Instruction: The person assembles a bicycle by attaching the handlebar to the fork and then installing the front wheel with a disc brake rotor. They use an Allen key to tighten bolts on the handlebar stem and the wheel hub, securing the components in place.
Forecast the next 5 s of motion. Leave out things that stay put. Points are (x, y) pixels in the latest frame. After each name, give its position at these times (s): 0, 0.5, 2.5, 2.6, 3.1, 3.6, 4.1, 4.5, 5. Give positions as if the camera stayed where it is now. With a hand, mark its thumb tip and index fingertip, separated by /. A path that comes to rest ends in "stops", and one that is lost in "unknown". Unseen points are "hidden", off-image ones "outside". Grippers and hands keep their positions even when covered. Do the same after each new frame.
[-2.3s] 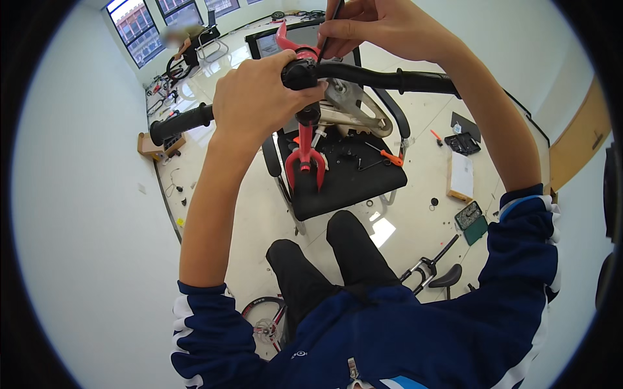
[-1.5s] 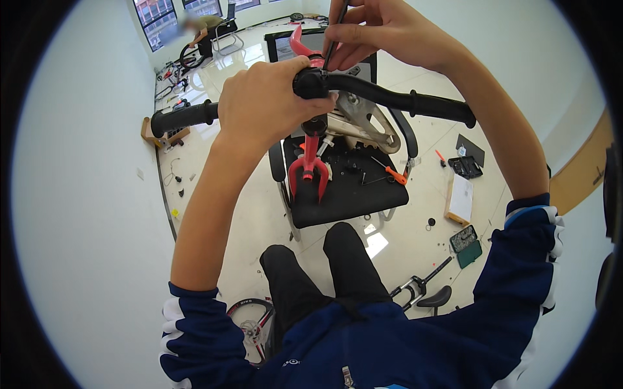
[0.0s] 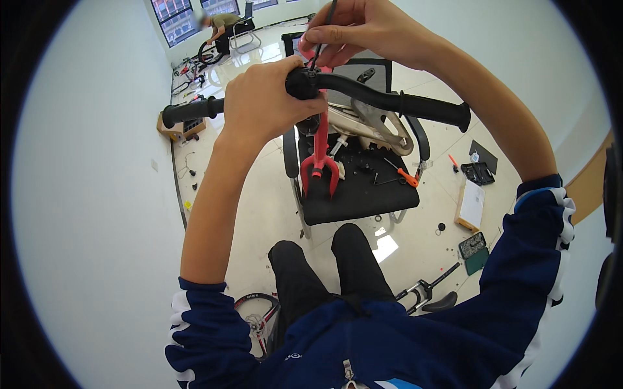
black handlebar on red bicycle frame: (307, 84) (314, 89) (310, 93) (309, 92) (310, 97) (309, 94) (307, 91) (315, 97) (310, 91)
black Allen key: (325, 29) (318, 37) (339, 43) (339, 41) (326, 43) (321, 63) (318, 56) (330, 35) (315, 35)
left hand: (320, 99)/(299, 78) (328, 106)/(311, 82) (327, 113)/(309, 86) (327, 112)/(309, 86) (329, 115)/(311, 86) (327, 111)/(303, 84) (325, 107)/(301, 88) (329, 115)/(308, 91) (332, 106)/(284, 100)
right hand: (315, 35)/(311, 42) (313, 47)/(317, 52) (342, 49)/(319, 50) (342, 51)/(320, 52) (328, 65)/(320, 64) (323, 45)/(309, 41) (321, 35)/(314, 34) (327, 39)/(316, 34) (316, 7)/(310, 9)

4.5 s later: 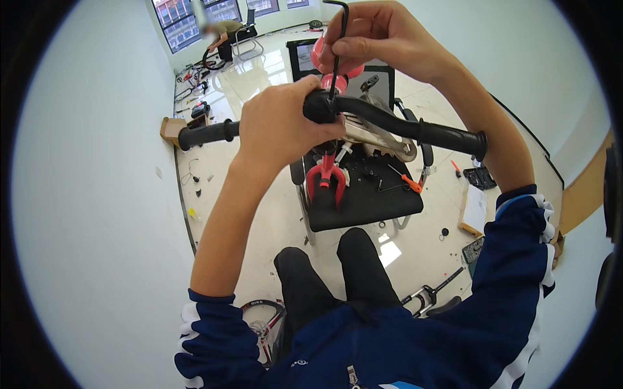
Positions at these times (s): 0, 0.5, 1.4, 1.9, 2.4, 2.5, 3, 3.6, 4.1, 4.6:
black handlebar on red bicycle frame: (322, 106) (317, 100) (317, 111) (313, 108) (317, 109) (314, 106) (316, 109) (309, 109) (315, 110) (314, 112)
black Allen key: (340, 45) (324, 45) (299, 72) (303, 66) (295, 59) (299, 62) (295, 66) (292, 60) (301, 61) (294, 65)
left hand: (337, 123)/(316, 100) (339, 115)/(292, 108) (338, 126)/(296, 117) (338, 123)/(294, 104) (342, 124)/(297, 93) (337, 120)/(296, 91) (343, 125)/(298, 96) (336, 122)/(291, 95) (342, 127)/(297, 98) (341, 129)/(296, 98)
right hand: (337, 49)/(325, 44) (326, 17)/(318, 19) (293, 53)/(299, 55) (299, 53)/(277, 49) (288, 58)/(281, 61) (294, 52)/(280, 57) (292, 51)/(276, 52) (290, 48)/(271, 49) (292, 53)/(283, 51) (294, 63)/(289, 62)

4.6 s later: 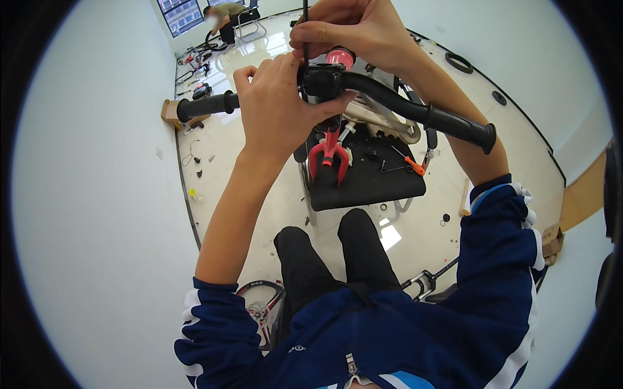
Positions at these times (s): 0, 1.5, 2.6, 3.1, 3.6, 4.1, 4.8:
black handlebar on red bicycle frame: (324, 82) (305, 95) (307, 95) (310, 96) (311, 91) (324, 92) (320, 83)
black Allen key: (306, 33) (341, 42) (330, 72) (333, 74) (369, 77) (322, 60) (367, 74)
left hand: (351, 100)/(306, 68) (313, 108)/(298, 77) (318, 110)/(297, 79) (318, 110)/(298, 81) (322, 107)/(296, 78) (335, 107)/(309, 73) (340, 103)/(303, 69)
right hand: (306, 31)/(301, 31) (334, 45)/(338, 39) (342, 68)/(329, 64) (346, 75)/(327, 68) (416, 117)/(398, 102) (264, 50)/(274, 47) (391, 113)/(407, 101)

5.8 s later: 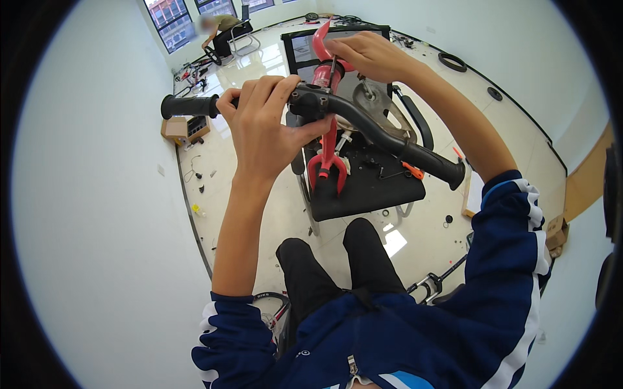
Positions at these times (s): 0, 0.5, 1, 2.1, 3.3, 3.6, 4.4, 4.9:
black handlebar on red bicycle frame: (311, 101) (318, 100) (326, 107) (324, 112) (311, 100) (314, 97) (323, 103) (318, 97)
black Allen key: (334, 66) (342, 74) (342, 84) (362, 99) (346, 78) (357, 92) (341, 73) (367, 89)
left hand: (330, 121)/(296, 84) (338, 122)/(308, 81) (341, 127)/(316, 84) (332, 128)/(308, 86) (330, 120)/(304, 79) (336, 115)/(308, 78) stops
right hand: (336, 48)/(343, 55) (352, 78)/(358, 78) (338, 74)/(347, 79) (387, 117)/(371, 93) (337, 68)/(345, 77) (394, 131)/(379, 120) (320, 53)/(326, 51) (403, 108)/(413, 116)

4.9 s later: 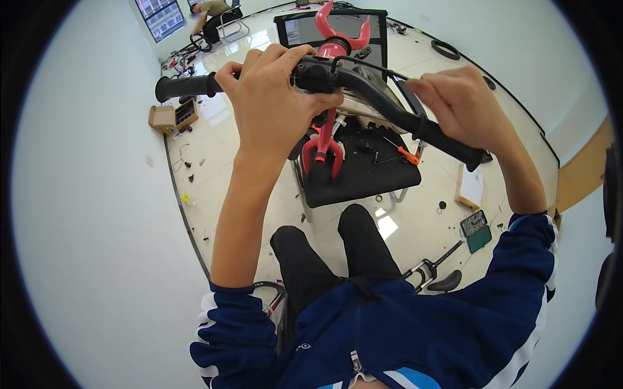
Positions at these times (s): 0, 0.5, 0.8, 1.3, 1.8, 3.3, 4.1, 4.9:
black handlebar on red bicycle frame: (316, 75) (321, 77) (319, 77) (327, 75) (328, 80) (333, 84) (342, 82) (324, 99)
black Allen key: (372, 66) (364, 61) (359, 61) outside (340, 58) (342, 62) hidden (298, 62)
left hand: (338, 96)/(310, 56) (343, 96)/(313, 54) (338, 95)/(307, 58) (343, 93)/(312, 54) (347, 100)/(314, 54) (353, 116)/(284, 92) (351, 105)/(314, 70) (341, 123)/(274, 111)
right hand: (412, 87)/(419, 97) (380, 77)/(387, 76) (375, 71)/(372, 74) (395, 19)/(383, 31) (359, 65)/(357, 73) (362, 78)/(367, 78) (245, 119)/(269, 84) (269, 47)/(286, 51)

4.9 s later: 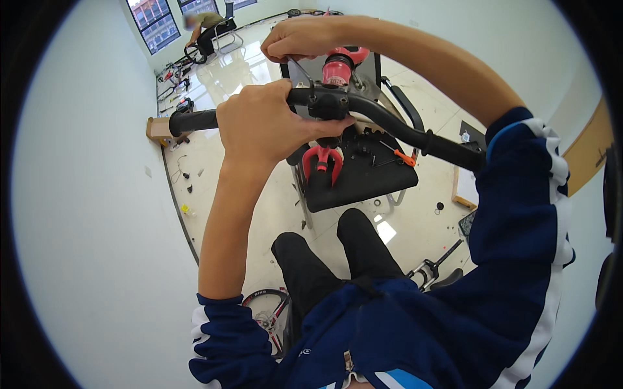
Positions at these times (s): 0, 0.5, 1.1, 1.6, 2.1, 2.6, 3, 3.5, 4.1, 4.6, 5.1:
black handlebar on red bicycle frame: (328, 103) (341, 95) (346, 94) (356, 102) (348, 103) (348, 112) (346, 116) (347, 117) (328, 79) (317, 69) (338, 80)
black Allen key: (302, 70) (317, 60) (325, 65) (333, 74) (328, 85) (345, 47) (346, 86) (347, 94) (348, 43) (332, 47) (332, 58)
left hand: (344, 125)/(282, 115) (353, 119)/(288, 105) (358, 116)/(307, 104) (370, 125)/(318, 109) (363, 125)/(317, 101) (363, 133)/(311, 109) (360, 136)/(310, 110) (361, 137)/(313, 107) (349, 104)/(294, 90) (328, 91)/(281, 85) (357, 103)/(310, 67)
right hand: (274, 56)/(290, 60) (287, 47)/(299, 56) (323, 45)/(339, 54) (319, 51)/(340, 59) (308, 69)/(324, 74) (320, 26)/(354, 42) (324, 66)/(363, 74) (328, 75)/(358, 77) (370, 50)/(368, 48) (370, 72)/(363, 72) (261, 73)/(261, 70)

